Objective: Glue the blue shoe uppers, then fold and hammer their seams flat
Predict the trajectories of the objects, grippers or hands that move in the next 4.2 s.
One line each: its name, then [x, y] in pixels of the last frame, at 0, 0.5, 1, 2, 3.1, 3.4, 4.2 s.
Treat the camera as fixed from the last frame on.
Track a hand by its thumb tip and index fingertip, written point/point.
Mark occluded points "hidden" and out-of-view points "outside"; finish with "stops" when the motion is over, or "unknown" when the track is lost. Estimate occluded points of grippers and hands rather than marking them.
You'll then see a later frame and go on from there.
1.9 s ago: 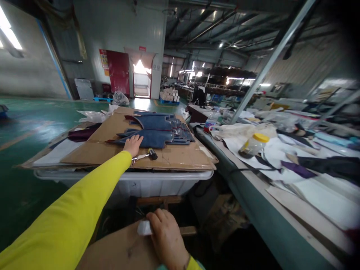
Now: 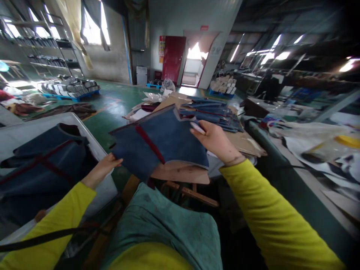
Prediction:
blue shoe upper with red stripes: [155, 144] [181, 179] [185, 175] [182, 170] [182, 169] [180, 171] [179, 172]
small white scraper tool: [197, 127] [214, 162] [216, 176] [214, 179] [192, 172] [182, 170] [180, 171]
right hand: [192, 129]/[198, 133] [212, 166]/[207, 160] [212, 178]/[209, 170] [216, 183]/[208, 183] [194, 178]/[190, 169] [183, 176]/[181, 168] [182, 175]/[178, 173]

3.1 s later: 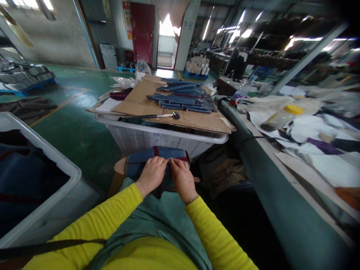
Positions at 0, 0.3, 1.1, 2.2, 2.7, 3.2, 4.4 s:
small black-headed mallet: [156, 116] [156, 116] [156, 116] [156, 116] [156, 116] [156, 116] [137, 166]
small white scraper tool: [170, 161] [160, 162] [158, 163] hidden hidden [166, 162] [165, 170]
left hand: [166, 167]/[169, 161] [155, 171]/[159, 162] [154, 172]/[156, 165] [128, 176]/[131, 164] [130, 178]/[130, 165] [136, 148]/[137, 147] [124, 178]/[126, 179]
right hand: [173, 167]/[169, 159] [162, 168]/[159, 159] [161, 167]/[156, 165] [136, 171]/[129, 162] [140, 173]/[133, 165] [170, 169]/[165, 160] [170, 177]/[165, 168]

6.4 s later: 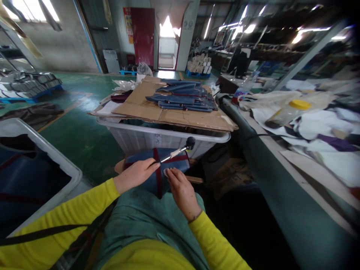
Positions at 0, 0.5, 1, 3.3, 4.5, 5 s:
small black-headed mallet: [167, 158] [135, 171] [100, 185] [155, 120] stops
small white scraper tool: [165, 173] [165, 173] [166, 171] [155, 152] hidden hidden
right hand: [171, 180]/[166, 170] [169, 180]/[165, 170] [170, 179]/[166, 169] [160, 156]/[152, 152] [187, 105]/[186, 101] [186, 102]/[186, 101]

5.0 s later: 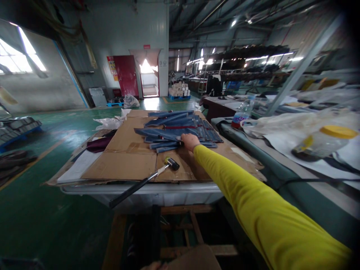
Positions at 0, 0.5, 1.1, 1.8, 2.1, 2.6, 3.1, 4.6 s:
blue shoe upper with red stripes: [175, 127] [174, 112] [188, 163] [150, 132] [130, 173] outside outside outside
small white scraper tool: hidden [195, 119] [202, 183] [202, 199] [245, 192] hidden outside outside
stack of blue shoe uppers: [178, 133] [178, 122] [185, 167] [181, 169] stops
right hand: [183, 141]/[183, 139] [196, 131]/[198, 125] [213, 186]/[208, 186] [204, 204]/[196, 195] [229, 200]/[214, 171] unknown

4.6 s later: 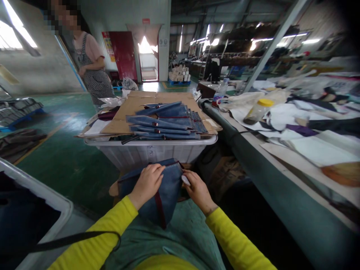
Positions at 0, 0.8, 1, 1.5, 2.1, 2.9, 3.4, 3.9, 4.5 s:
blue shoe upper with red stripes: [156, 191] [155, 186] [154, 185] [152, 183] [153, 186] [151, 189] [150, 187] stops
small white scraper tool: [185, 180] [187, 183] [191, 174] [176, 162] [169, 166] [151, 174] [149, 174] hidden hidden
left hand: [162, 175]/[166, 167] [177, 171]/[178, 166] [178, 171]/[178, 165] [173, 171]/[175, 166] [162, 175]/[165, 168] [146, 192]/[148, 179] [145, 182]/[147, 178] [140, 182]/[142, 178] [123, 189]/[127, 181]
right hand: [186, 182]/[181, 177] [187, 186]/[181, 179] [187, 175]/[183, 167] [179, 166]/[175, 161] [173, 173]/[167, 165] [154, 177]/[150, 173] [151, 176]/[149, 176] [145, 176]/[143, 176] [133, 186]/[127, 180]

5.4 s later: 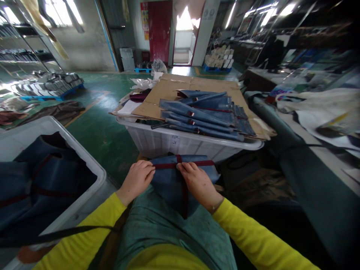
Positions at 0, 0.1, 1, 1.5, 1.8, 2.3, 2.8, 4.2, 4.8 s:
small black-headed mallet: [160, 125] [160, 125] [121, 119] [125, 157] [127, 184] [126, 187] [145, 170] [178, 172] [178, 175]
small white scraper tool: hidden hidden [175, 167] [185, 178] [185, 178] [185, 178] [187, 179] stops
left hand: [154, 169]/[156, 167] [155, 160]/[157, 158] [117, 128]/[117, 133] unknown
right hand: [186, 175]/[177, 166] [185, 175]/[177, 166] [181, 175]/[174, 166] [190, 186]/[184, 175] [190, 186]/[185, 175] [191, 186]/[186, 175] [192, 186]/[187, 175] [195, 188]/[188, 177] [196, 189]/[188, 177]

